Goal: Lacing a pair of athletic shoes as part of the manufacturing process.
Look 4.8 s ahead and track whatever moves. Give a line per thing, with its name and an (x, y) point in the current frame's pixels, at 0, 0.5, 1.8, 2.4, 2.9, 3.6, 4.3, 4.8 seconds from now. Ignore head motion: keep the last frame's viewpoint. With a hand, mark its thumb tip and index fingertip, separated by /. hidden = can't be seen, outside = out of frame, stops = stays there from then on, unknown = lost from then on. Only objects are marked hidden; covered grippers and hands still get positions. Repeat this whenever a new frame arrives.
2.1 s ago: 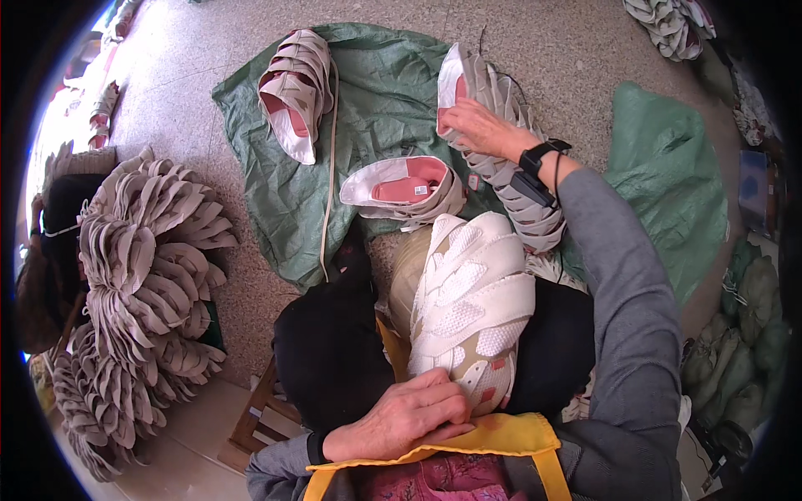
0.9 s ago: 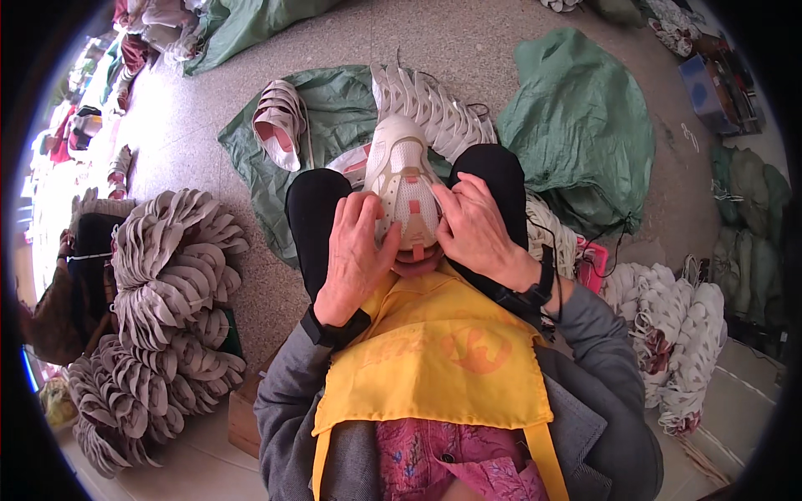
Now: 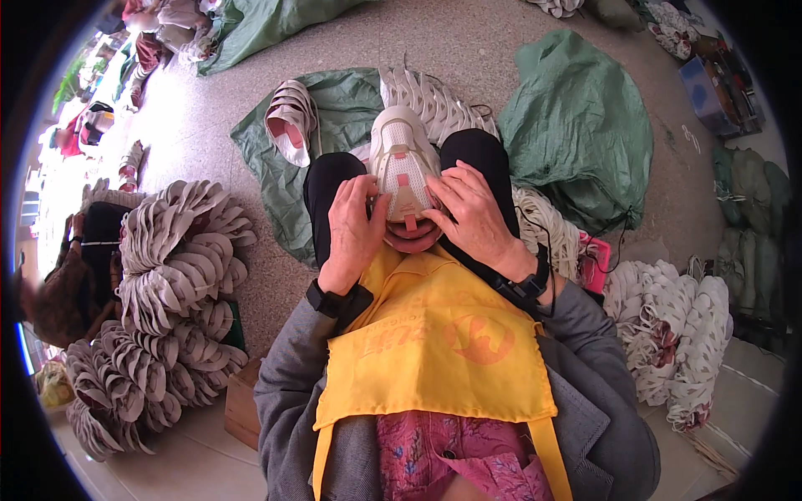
flat white shoelace: hidden hidden hidden (530, 209) (547, 174) (427, 164) (488, 188) (536, 197)
left hand: (382, 197)/(377, 181) (378, 198)/(369, 189) (374, 203)/(366, 192) (372, 203)/(365, 194) (378, 202)/(369, 188) (395, 174)/(390, 156) (374, 195)/(376, 230) (385, 201)/(384, 230)
right hand: (430, 214)/(433, 180) (506, 217)/(511, 199) (527, 217)/(530, 210) (527, 200)/(529, 204) (553, 132)/(545, 140) (438, 171)/(425, 163) (576, 176)/(572, 176) (621, 189)/(620, 189)

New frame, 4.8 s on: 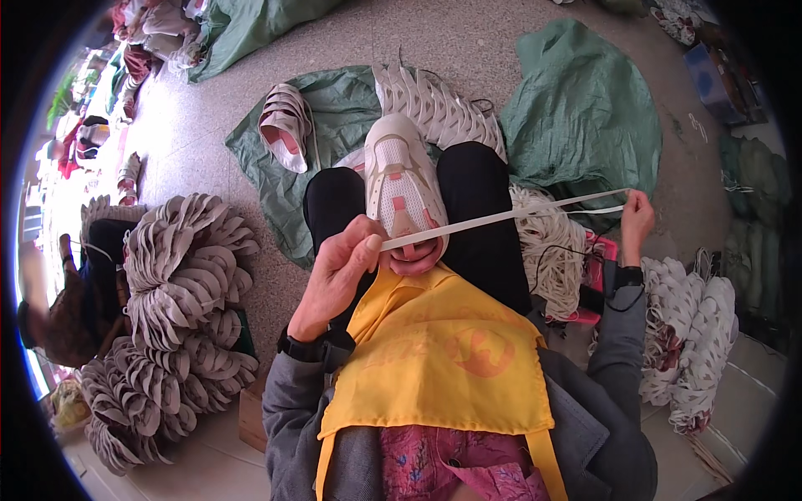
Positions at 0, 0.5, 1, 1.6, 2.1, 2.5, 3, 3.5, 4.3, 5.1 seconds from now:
flat white shoelace: (539, 208) (423, 248) (499, 214) (495, 211) (505, 208) (502, 200) (497, 194) (495, 190) (494, 182) (488, 180)
left hand: (378, 235)/(380, 261) (419, 245)/(416, 255) (386, 222)/(373, 213) (387, 228)/(375, 222) (393, 202)/(376, 201) (399, 186)/(380, 184) (401, 185)/(382, 182) (398, 184)/(377, 182) (397, 184)/(377, 184) (388, 191)/(379, 183)
right hand: (628, 190)/(627, 189) (430, 247)/(422, 237) (431, 232)/(432, 227) (433, 238)/(436, 232) (430, 197)/(436, 197) (426, 184)/(432, 183) (422, 180)/(426, 179) (421, 179)/(424, 176) (412, 179)/(414, 177) (402, 184)/(406, 174)

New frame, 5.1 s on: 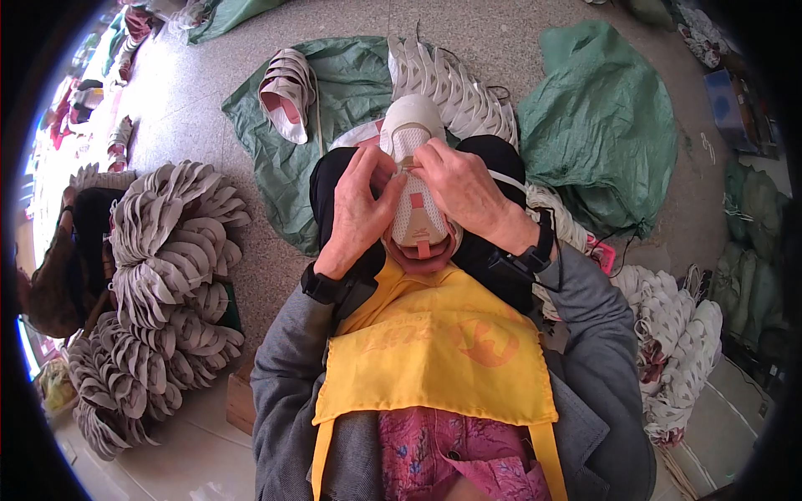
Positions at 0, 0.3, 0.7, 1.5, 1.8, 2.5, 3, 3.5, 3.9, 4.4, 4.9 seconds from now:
flat white shoelace: (509, 180) (509, 180) (443, 169) (438, 167) (454, 170) (462, 167) (433, 159) (418, 160) stops
left hand: (400, 178)/(391, 168) (402, 170)/(396, 163) (379, 171)/(373, 168) (355, 186)/(348, 179) (335, 192)/(327, 191) (166, 231)/(166, 236) (162, 242)/(163, 243) (135, 250)/(135, 250) (122, 254)/(125, 256) (131, 250)/(130, 252) (220, 248)/(216, 251)
right hand: (416, 172)/(422, 162) (417, 168)/(427, 159) (435, 172)/(439, 157) (453, 174)/(453, 166) (483, 178)/(484, 173) (596, 202)/(590, 193) (673, 207)/(671, 196) (693, 235)/(691, 226) (689, 233)/(688, 227) (679, 238)/(678, 237) (644, 226)/(639, 224)

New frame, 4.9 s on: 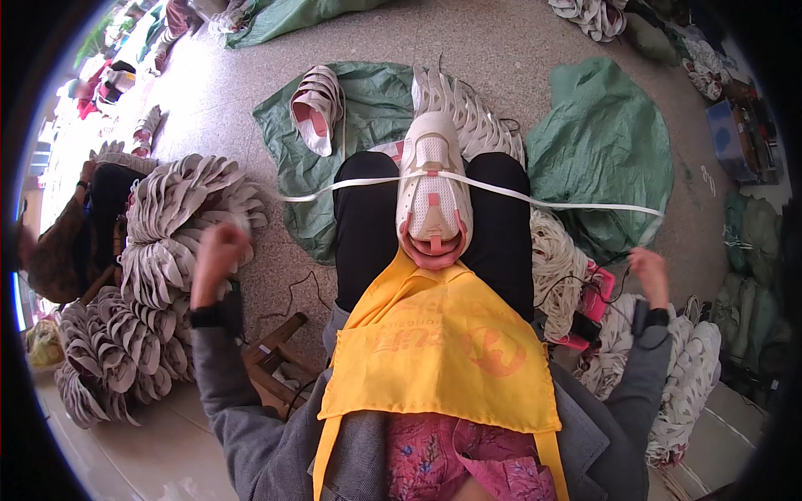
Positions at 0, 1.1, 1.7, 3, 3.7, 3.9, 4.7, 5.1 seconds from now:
left hand: (238, 238)/(234, 242) (401, 183)/(394, 182) (404, 174)/(400, 178) (413, 176)/(404, 173) (410, 177)/(405, 173) (416, 181)/(405, 176) (439, 188)/(418, 158) (439, 186)/(413, 161)
right hand: (642, 247)/(637, 246) (460, 169)/(458, 158) (454, 175)/(452, 166) (453, 175)/(457, 167) (453, 172)/(461, 171) (451, 182)/(458, 170) (464, 186)/(460, 178) (457, 184)/(458, 176)

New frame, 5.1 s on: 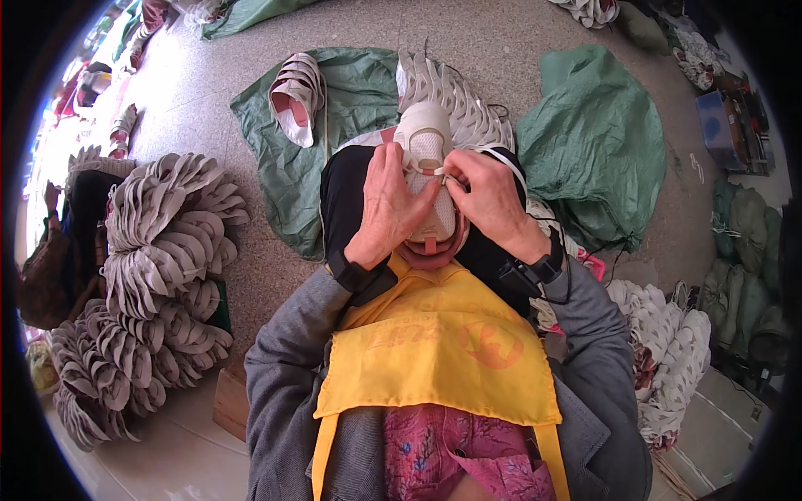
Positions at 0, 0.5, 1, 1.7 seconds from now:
left hand: (433, 181)/(406, 154) (414, 195)/(403, 167) (406, 192)/(407, 159) (408, 185)/(407, 160)
right hand: (452, 178)/(453, 171) (448, 189)/(447, 179) (448, 188)/(445, 178) (420, 183)/(428, 179)

